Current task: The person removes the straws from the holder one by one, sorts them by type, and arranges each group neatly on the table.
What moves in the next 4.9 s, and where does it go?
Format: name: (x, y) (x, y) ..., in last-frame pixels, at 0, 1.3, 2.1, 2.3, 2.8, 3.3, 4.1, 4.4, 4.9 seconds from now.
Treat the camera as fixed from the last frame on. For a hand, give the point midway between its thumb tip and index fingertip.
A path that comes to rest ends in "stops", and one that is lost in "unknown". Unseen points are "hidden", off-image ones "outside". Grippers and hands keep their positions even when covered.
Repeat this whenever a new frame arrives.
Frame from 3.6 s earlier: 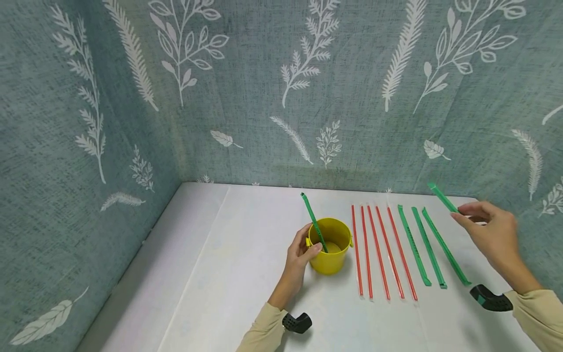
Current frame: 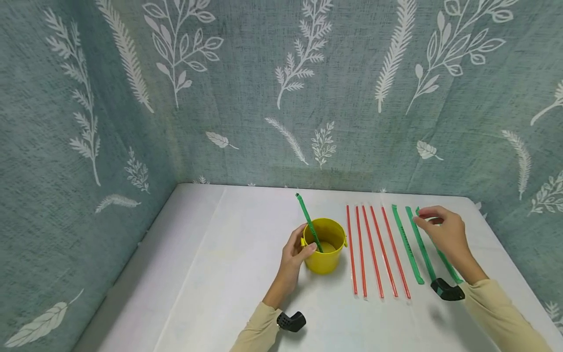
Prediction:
green wrapped straw: (311, 224) (311, 224) (311, 224) (311, 224) (311, 224) (311, 224) (309, 221) (313, 221) (331, 207)
right hand: (407, 215) (359, 212) (341, 212) (335, 211) (323, 211) (313, 212) (299, 215) (302, 213) (325, 192)

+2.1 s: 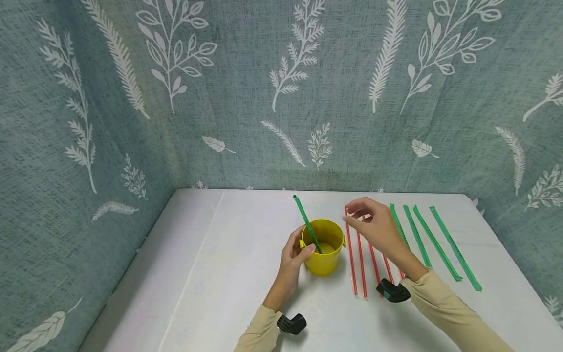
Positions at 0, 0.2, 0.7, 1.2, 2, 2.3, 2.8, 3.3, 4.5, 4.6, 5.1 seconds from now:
green wrapped straw: (308, 226) (308, 226) (308, 226) (308, 226) (306, 223) (310, 222) (327, 208) (361, 191) (417, 197) (422, 198) (450, 218)
right hand: (338, 212) (332, 212) (320, 212) (309, 214) (297, 217) (300, 215) (321, 192) (359, 176) unknown

